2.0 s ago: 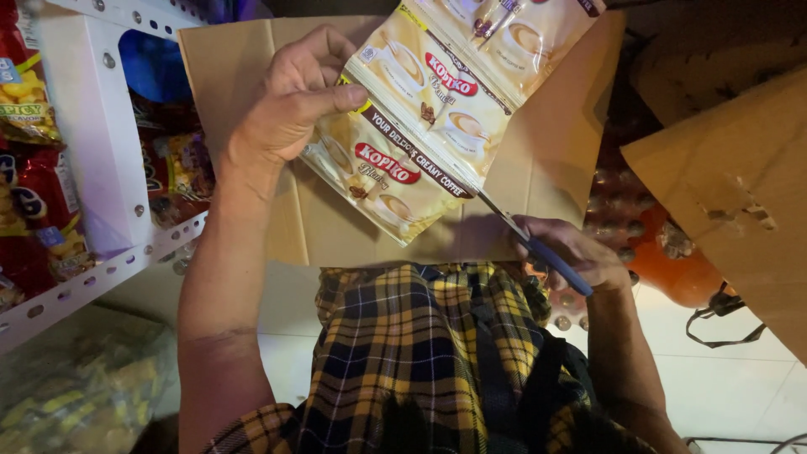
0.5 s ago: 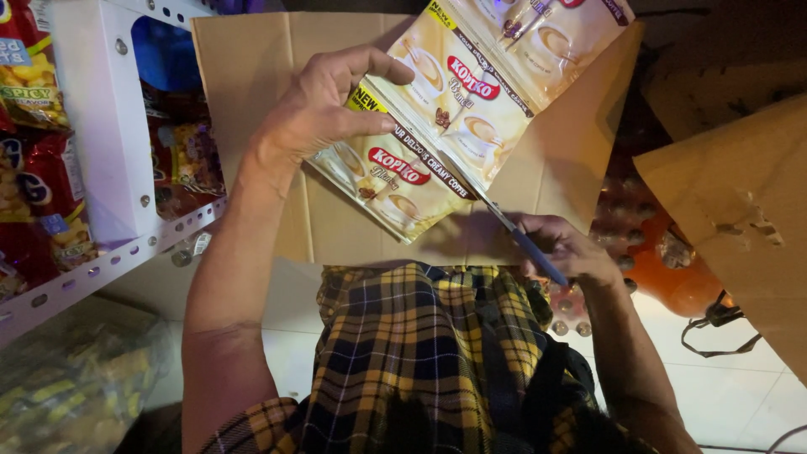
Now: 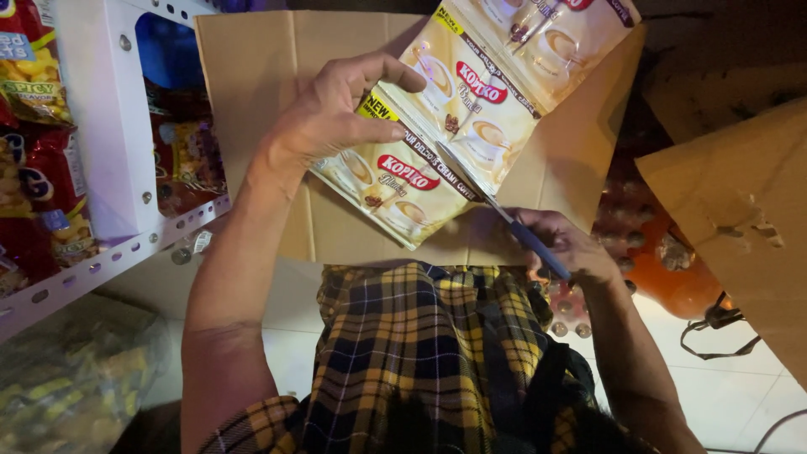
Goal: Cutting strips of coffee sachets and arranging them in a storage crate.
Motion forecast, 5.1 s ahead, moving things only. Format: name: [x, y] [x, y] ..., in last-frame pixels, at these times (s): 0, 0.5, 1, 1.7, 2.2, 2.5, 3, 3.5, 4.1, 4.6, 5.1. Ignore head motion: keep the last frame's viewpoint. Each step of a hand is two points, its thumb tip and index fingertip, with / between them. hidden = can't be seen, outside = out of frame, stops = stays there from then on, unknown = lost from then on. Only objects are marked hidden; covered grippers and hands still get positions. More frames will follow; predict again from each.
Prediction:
blue-handled scissors: [498, 211] [495, 208] [488, 202] [482, 198] [475, 197] [479, 195] [476, 197] [480, 192] [476, 188] [473, 194] [484, 202]
cream Kopiko coffee sachet: [398, 182] [398, 183] [395, 182] [397, 188] [401, 191] [404, 193] [405, 194] [410, 198] stops
cream Kopiko coffee sachet: [469, 101] [470, 100] [466, 100] [468, 105] [469, 108] [471, 110] [476, 110] [478, 111] stops
left hand: [405, 138]/[422, 87] [400, 138]/[417, 88] [399, 140]/[413, 89] [403, 147]/[423, 96] [407, 154]/[424, 103] [411, 156]/[431, 104] [414, 159]/[431, 104] [414, 161]/[434, 111] [418, 163]/[437, 114] stops
right hand: [532, 267]/[510, 243] [520, 269]/[507, 238] [510, 249]/[501, 235] [502, 252]/[499, 239] [492, 243]/[491, 233] [498, 247]/[493, 230] [516, 251]/[486, 226] [504, 245]/[497, 223] [502, 237]/[486, 214] [507, 238]/[482, 200] [503, 265]/[496, 206]

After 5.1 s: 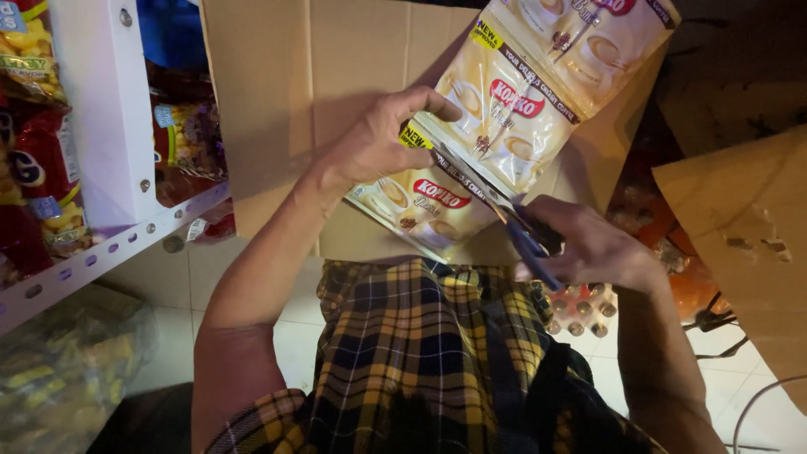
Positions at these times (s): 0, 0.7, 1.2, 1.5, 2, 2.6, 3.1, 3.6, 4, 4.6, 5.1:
blue-handled scissors: [498, 204] [504, 196] [497, 191] [494, 194] [486, 190] [633, 109] outside outside [625, 20] outside outside
cream Kopiko coffee sachet: [429, 202] [434, 203] [430, 203] [429, 205] [427, 213] [420, 215] [424, 216] [374, 199] [400, 128] outside outside
cream Kopiko coffee sachet: [503, 117] [508, 117] [505, 115] [505, 117] [511, 115] [494, 125] [490, 129] [475, 173] [480, 204] stops
cream Kopiko coffee sachet: [589, 25] [590, 27] [595, 22] [598, 23] [603, 22] [572, 23] [558, 25] [544, 99] [548, 114] [556, 103] [556, 103]
left hand: [430, 164]/[456, 117] [438, 167]/[462, 118] [438, 167]/[462, 116] [438, 168]/[462, 117] [438, 174]/[466, 122] [421, 179]/[452, 125] [416, 177]/[447, 140] [356, 156]/[375, 106] [360, 109]/[369, 70] outside outside
right hand: [516, 268]/[510, 209] [533, 257]/[522, 231] [540, 243]/[516, 222] [522, 236]/[508, 225] [510, 231]/[509, 230] [581, 168]/[597, 148] outside [579, 35]/[607, 33] [567, 89]/[592, 60] outside outside

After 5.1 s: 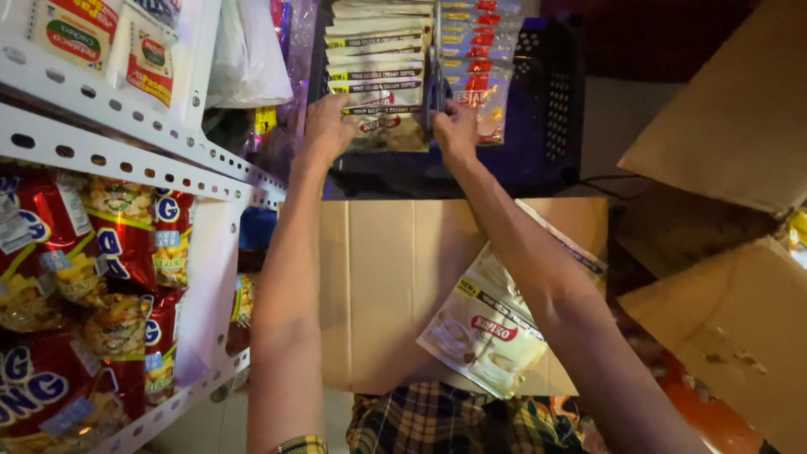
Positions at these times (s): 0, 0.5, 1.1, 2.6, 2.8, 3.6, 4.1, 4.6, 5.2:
blue-handled scissors: [436, 73] [436, 81] [437, 94] [581, 232] [591, 278] [599, 383] [590, 371] [580, 360] [568, 359]
cream Kopiko coffee sachet: [383, 126] [384, 120] [391, 119] [433, 229] stops
cream Kopiko coffee sachet: [485, 339] [485, 339] [485, 339] [495, 359] [483, 346] [422, 318] [420, 339] [418, 345] [421, 347]
cream Kopiko coffee sachet: [536, 262] [536, 262] [536, 262] [535, 284] [523, 278] [442, 263] [441, 267] [452, 269] [457, 279]
left hand: [353, 118]/[351, 102] [360, 114]/[356, 100] [364, 101]/[352, 93] [487, 312]/[468, 283] [484, 299]/[472, 276] [407, 304]/[416, 261] [402, 311]/[414, 261] [405, 316]/[422, 261] [410, 315]/[428, 264]
right hand: [427, 112]/[424, 112] [430, 114]/[424, 112] [437, 123]/[426, 123] [565, 266]/[584, 254] [580, 334]/[591, 304] [643, 445]/[596, 394] [651, 423]/[593, 389] [642, 413]/[585, 376] [615, 422]/[578, 384]

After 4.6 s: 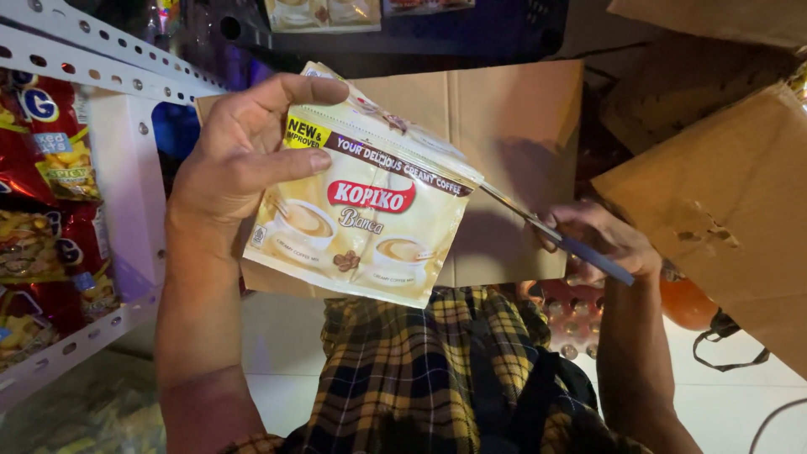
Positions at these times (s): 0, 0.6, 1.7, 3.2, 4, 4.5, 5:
blue-handled scissors: [545, 228] [530, 224] [520, 231] [512, 227] [513, 229] [506, 223] [502, 223]
cream Kopiko coffee sachet: [362, 217] [367, 221] [367, 219] [389, 222] [393, 224] stops
cream Kopiko coffee sachet: [388, 117] [398, 131] [397, 131] [424, 127] [430, 128] [438, 128] [439, 129]
left hand: [324, 163]/[342, 96] [333, 165]/[352, 102] [328, 169]/[350, 105] [373, 188]/[398, 120] [382, 195]/[408, 124] [385, 201]/[421, 135] [385, 200]/[418, 135]
right hand: [604, 272]/[550, 245] [575, 280]/[540, 250] [551, 269]/[535, 249] [554, 279]/[541, 256] [557, 284]/[528, 251] [546, 278]/[522, 247] [533, 273]/[526, 249]

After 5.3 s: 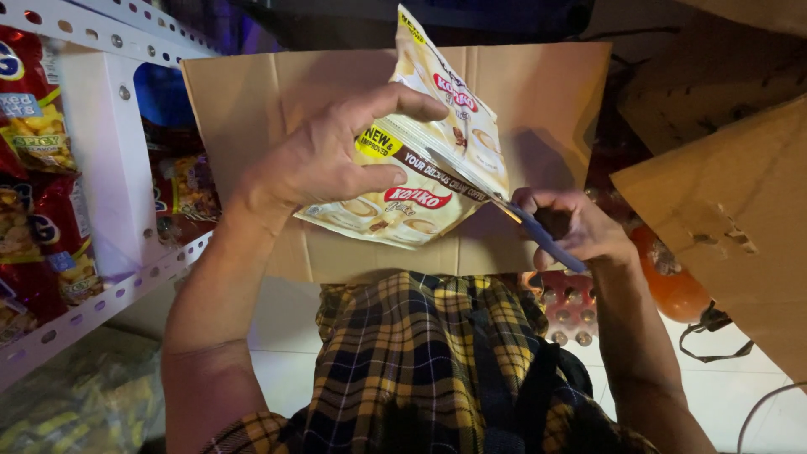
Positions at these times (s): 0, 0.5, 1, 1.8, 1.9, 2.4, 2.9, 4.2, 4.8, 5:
blue-handled scissors: [509, 208] [509, 207] [503, 203] [501, 203] [498, 201] [497, 200] [491, 198] [497, 211] [476, 225] [465, 212]
cream Kopiko coffee sachet: [451, 107] [461, 107] [465, 106] [477, 107] [478, 109] [478, 110] [484, 112] [469, 123] [464, 112] [461, 99]
left hand: [403, 180]/[441, 111] [408, 182]/[453, 119] [414, 186]/[458, 123] [422, 191]/[466, 123] [423, 192]/[466, 122] [418, 163]/[445, 135] [424, 168]/[456, 121] [404, 181]/[429, 129] [413, 116]/[403, 95] [415, 91]/[409, 68]
right hand: [538, 268]/[530, 234] [546, 258]/[534, 236] [539, 270]/[528, 235] [535, 266]/[523, 238] [535, 263]/[526, 232] [525, 257]/[513, 230] [523, 262]/[512, 225] [540, 259]/[523, 235] [505, 259]/[507, 224] [499, 251]/[499, 211]

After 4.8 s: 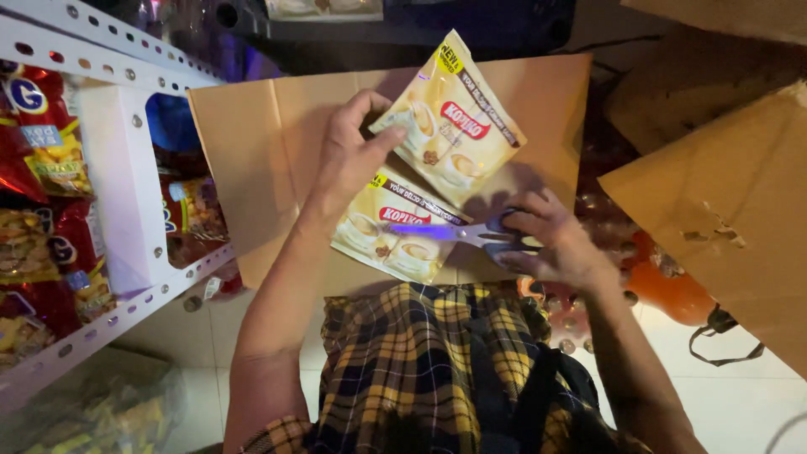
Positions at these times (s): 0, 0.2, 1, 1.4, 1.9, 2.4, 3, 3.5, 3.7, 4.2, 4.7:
blue-handled scissors: [469, 235] [457, 222] [469, 225] stops
cream Kopiko coffee sachet: [450, 126] [445, 115] outside outside outside outside outside outside outside outside outside
left hand: [402, 133]/[391, 113] [401, 109]/[394, 88] outside outside outside outside outside outside outside [348, 75]/[339, 36] [393, 220]/[366, 157]
right hand: [499, 266]/[499, 232] [492, 258]/[490, 220] outside outside outside outside outside outside outside outside [431, 155]/[445, 150]

